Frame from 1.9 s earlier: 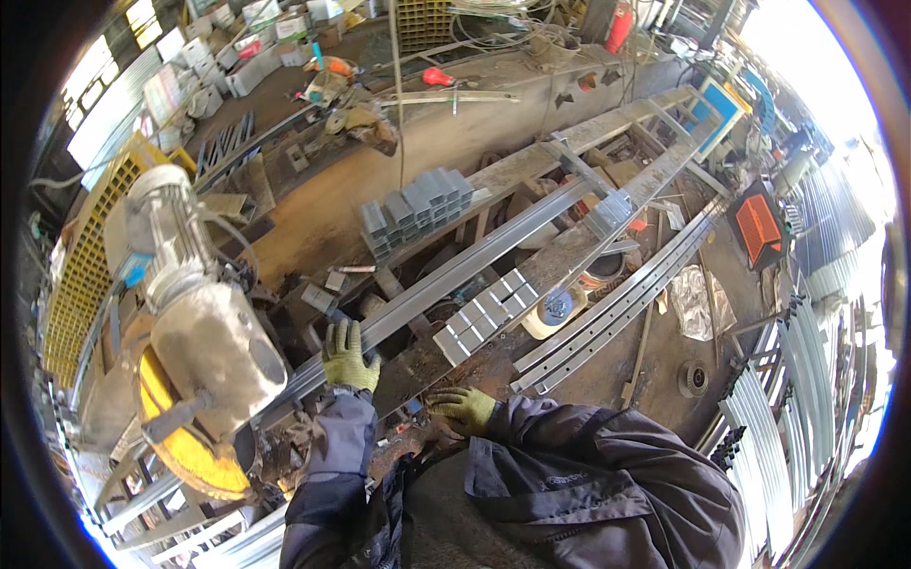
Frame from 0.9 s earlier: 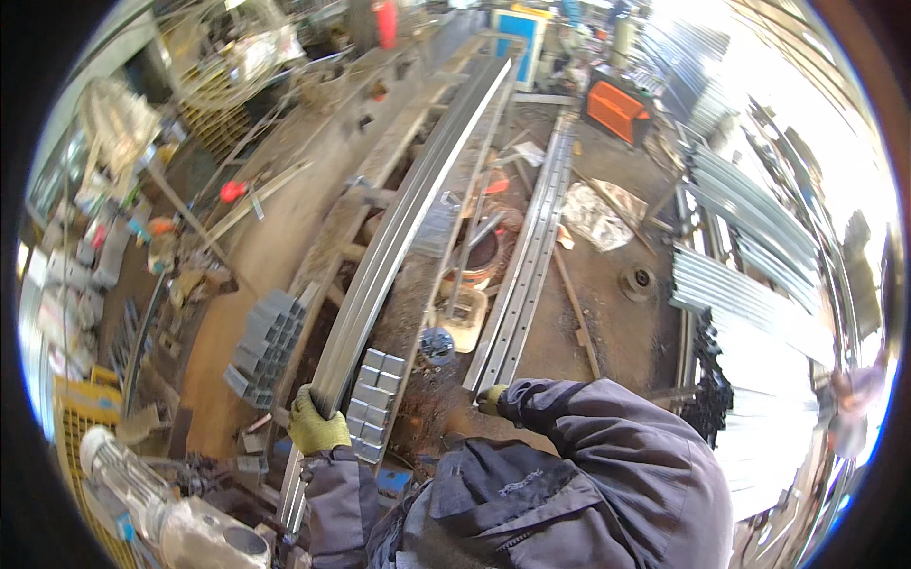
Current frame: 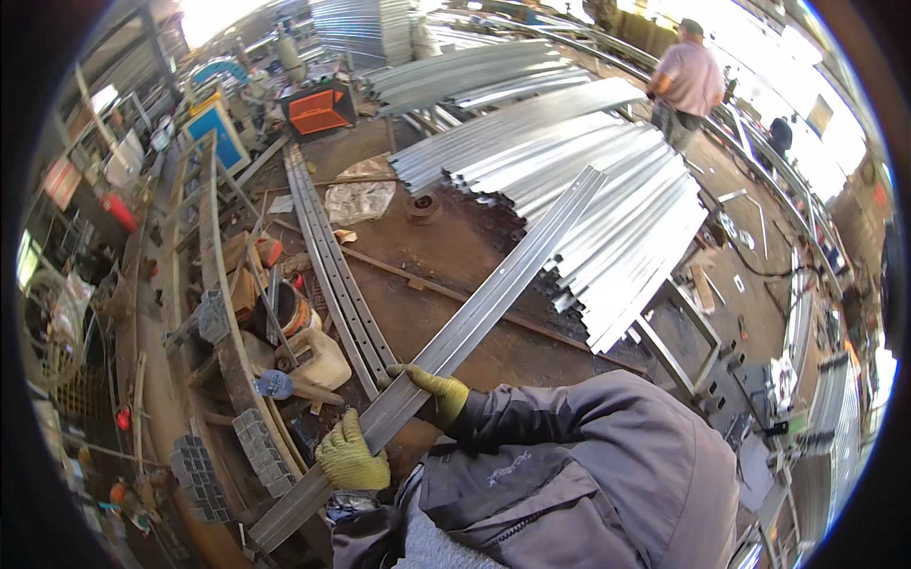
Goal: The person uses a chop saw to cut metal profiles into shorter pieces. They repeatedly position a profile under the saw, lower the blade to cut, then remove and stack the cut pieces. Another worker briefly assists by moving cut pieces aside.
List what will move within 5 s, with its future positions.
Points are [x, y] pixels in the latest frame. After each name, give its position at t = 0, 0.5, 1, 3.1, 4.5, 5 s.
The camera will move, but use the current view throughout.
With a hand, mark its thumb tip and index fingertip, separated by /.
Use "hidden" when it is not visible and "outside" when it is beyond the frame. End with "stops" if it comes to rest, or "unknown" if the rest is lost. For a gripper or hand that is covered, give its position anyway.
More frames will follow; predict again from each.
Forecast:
bunch of cut galvanized square tubes: [455, 341] [535, 329] [593, 274] hidden hidden hidden
left hand: [381, 449]/[348, 409] [363, 473]/[336, 429] [514, 356]/[495, 331] outside outside outside
right hand: [411, 368]/[388, 367] [531, 311]/[512, 312] [591, 264]/[587, 275] [406, 495]/[392, 492] [385, 511]/[374, 507] [359, 453]/[356, 450]

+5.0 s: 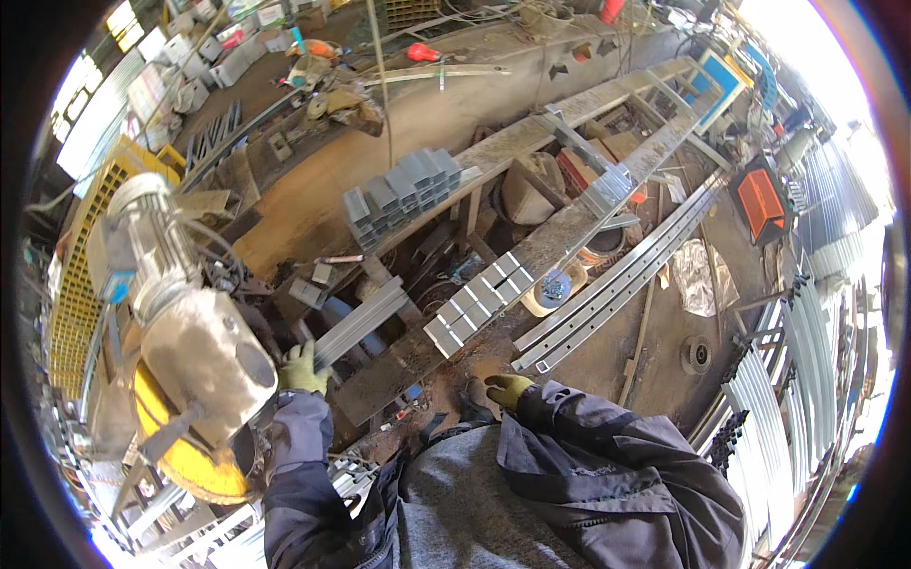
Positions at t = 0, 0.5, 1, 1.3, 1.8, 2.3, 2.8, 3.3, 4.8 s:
bunch of long galvanized square tubes: [292, 377] [345, 337] [377, 304] [398, 288] [433, 260] [368, 317] [325, 365] [298, 371] [298, 371]
metal vise handwheel: hidden hidden hidden hidden hidden hidden hidden [320, 517] [340, 507]
left hand: [328, 373]/[308, 341] [417, 304]/[400, 269] [402, 314]/[404, 281] [429, 292]/[432, 263] [467, 257]/[474, 232] [403, 309]/[391, 278] [381, 351]/[339, 327] [345, 458]/[324, 444] [355, 508]/[346, 500]
right hand: [486, 393]/[484, 381] [504, 380]/[502, 371] [557, 317]/[563, 293] [547, 289]/[552, 257] [546, 295]/[550, 260] [543, 297]/[549, 261] [547, 291]/[557, 257] [504, 286]/[495, 257] [413, 392]/[395, 377]

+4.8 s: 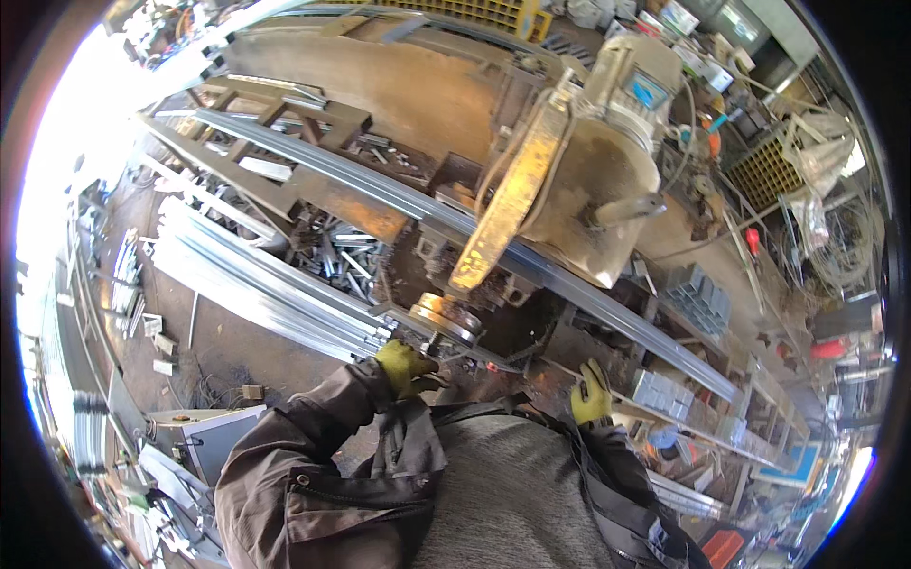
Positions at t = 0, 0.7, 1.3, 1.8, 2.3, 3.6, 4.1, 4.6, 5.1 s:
left hand: [433, 385]/[432, 371] [439, 384]/[435, 375] [435, 385]/[431, 367] [427, 355]/[412, 334] [426, 338]/[418, 327] [432, 337]/[425, 328] stops

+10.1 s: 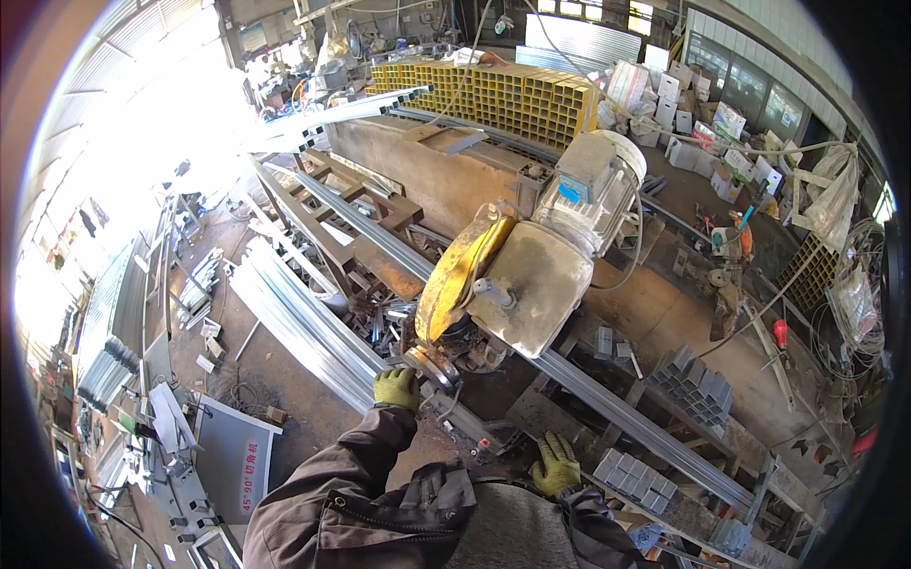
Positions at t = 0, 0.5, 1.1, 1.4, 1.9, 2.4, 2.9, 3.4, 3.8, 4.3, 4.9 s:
left hand: [417, 379]/[414, 370] [416, 379]/[414, 370] [418, 379]/[415, 369] [416, 379]/[414, 369] [416, 379]/[414, 369] [415, 379]/[413, 369] [409, 375]/[407, 367] [407, 377]/[407, 366] [414, 377]/[413, 372] [415, 378]/[401, 359] [496, 408]/[509, 400]

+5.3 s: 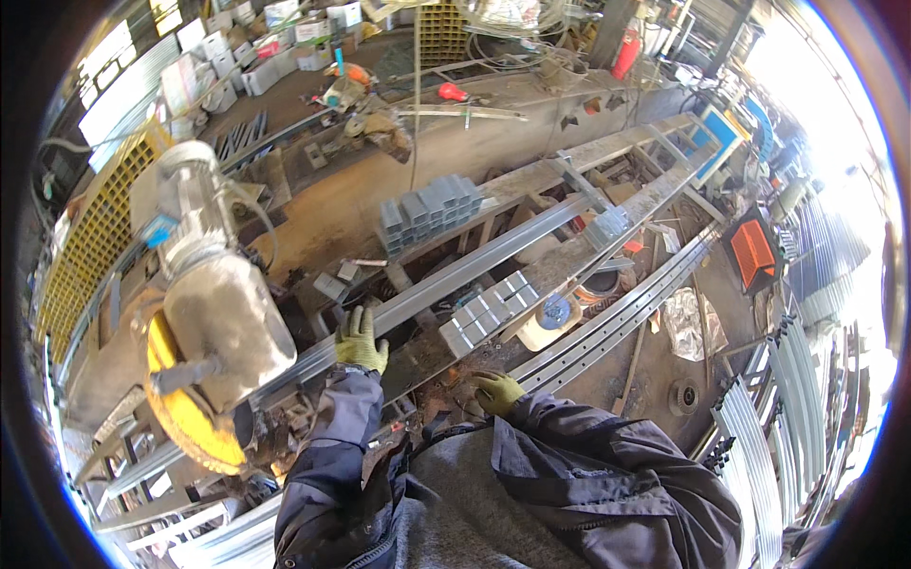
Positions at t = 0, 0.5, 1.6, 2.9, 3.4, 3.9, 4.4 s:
bunch of cut galvanized square tubes: [434, 289] [462, 273] [670, 292] outside outside outside hidden
left hand: [384, 344]/[366, 307] [367, 342]/[358, 313] [528, 309]/[542, 283] [567, 544]/[604, 524] outside [602, 540]/[619, 528] [333, 511]/[326, 497]
right hand: [478, 394]/[469, 381] [548, 410]/[551, 405] [570, 366]/[582, 347] outside outside outside [659, 539]/[671, 531]

